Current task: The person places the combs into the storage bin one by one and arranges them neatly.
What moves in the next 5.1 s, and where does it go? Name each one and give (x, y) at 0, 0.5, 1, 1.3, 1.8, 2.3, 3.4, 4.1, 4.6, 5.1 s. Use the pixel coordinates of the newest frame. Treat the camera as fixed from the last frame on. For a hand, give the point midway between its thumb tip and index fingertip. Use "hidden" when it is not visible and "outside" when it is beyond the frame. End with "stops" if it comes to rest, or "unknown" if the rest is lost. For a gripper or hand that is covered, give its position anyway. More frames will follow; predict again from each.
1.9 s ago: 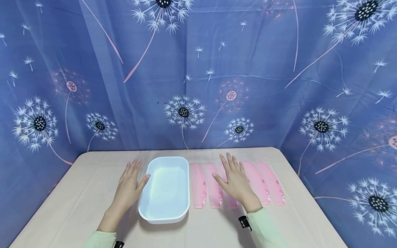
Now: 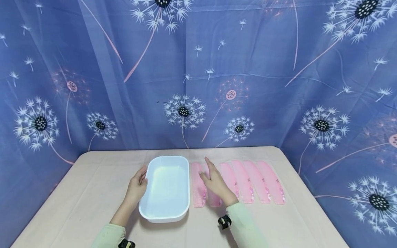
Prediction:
translucent pink comb: (198, 185) (198, 185) (198, 185) (198, 185) (198, 185) (197, 184) (197, 184) (199, 176) (191, 175) (180, 176)
right hand: (205, 164) (203, 168) (202, 173) (202, 176) (202, 180) (201, 181) (205, 178) (207, 172) (198, 171) (187, 171)

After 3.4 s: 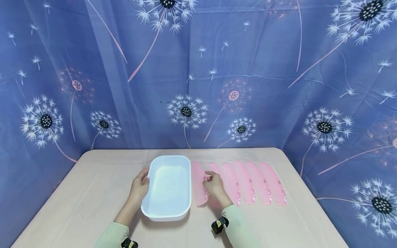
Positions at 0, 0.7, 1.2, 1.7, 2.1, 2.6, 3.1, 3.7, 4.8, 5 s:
translucent pink comb: (199, 184) (201, 176) (193, 174) (182, 175) (175, 174) (166, 179) (160, 185) (158, 189) (163, 191) (163, 191)
right hand: (207, 178) (209, 172) (200, 170) (189, 171) (182, 171) (173, 176) (168, 181) (166, 187) (171, 169) (179, 164)

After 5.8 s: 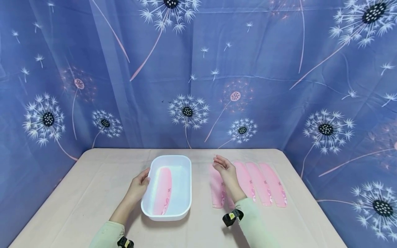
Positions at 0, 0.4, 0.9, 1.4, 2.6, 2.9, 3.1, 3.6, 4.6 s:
translucent pink comb: (217, 187) (217, 187) (217, 187) (215, 186) (215, 186) (213, 185) (212, 185) (209, 183) (192, 177)
right hand: (217, 160) (221, 166) (221, 174) (219, 177) (218, 179) (217, 179) (218, 177) (217, 174) (200, 168)

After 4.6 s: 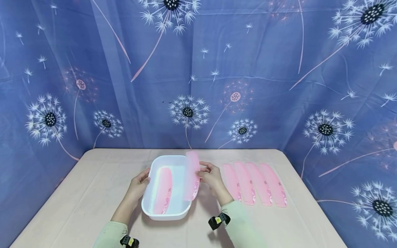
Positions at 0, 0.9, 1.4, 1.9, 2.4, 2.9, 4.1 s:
translucent pink comb: (192, 176) (173, 180) (166, 183) (163, 186) (163, 188) stops
right hand: (200, 168) (181, 172) (174, 176) (172, 178) (171, 180) (170, 182) (194, 160)

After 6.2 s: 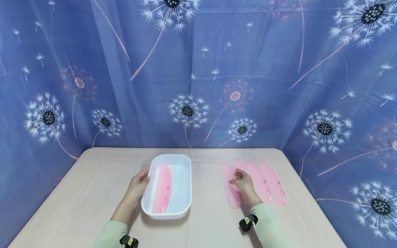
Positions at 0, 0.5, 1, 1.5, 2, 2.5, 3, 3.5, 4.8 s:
translucent pink comb: (230, 185) (230, 186) (229, 185) (229, 185) (228, 185) (224, 185) (221, 181) (215, 177) (194, 174)
right hand: (236, 176) (234, 178) (233, 178) (234, 179) (234, 178) (232, 177) (228, 173) (223, 168) (202, 164)

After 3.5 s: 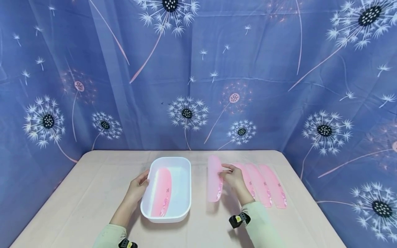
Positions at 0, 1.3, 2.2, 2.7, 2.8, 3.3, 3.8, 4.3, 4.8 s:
translucent pink comb: (215, 179) (193, 176) (176, 181) (170, 183) (168, 183) (164, 186) (163, 188) (161, 190) (162, 193)
right hand: (223, 170) (201, 166) (184, 172) (178, 173) (177, 174) (173, 178) (170, 180) (168, 183) (170, 179)

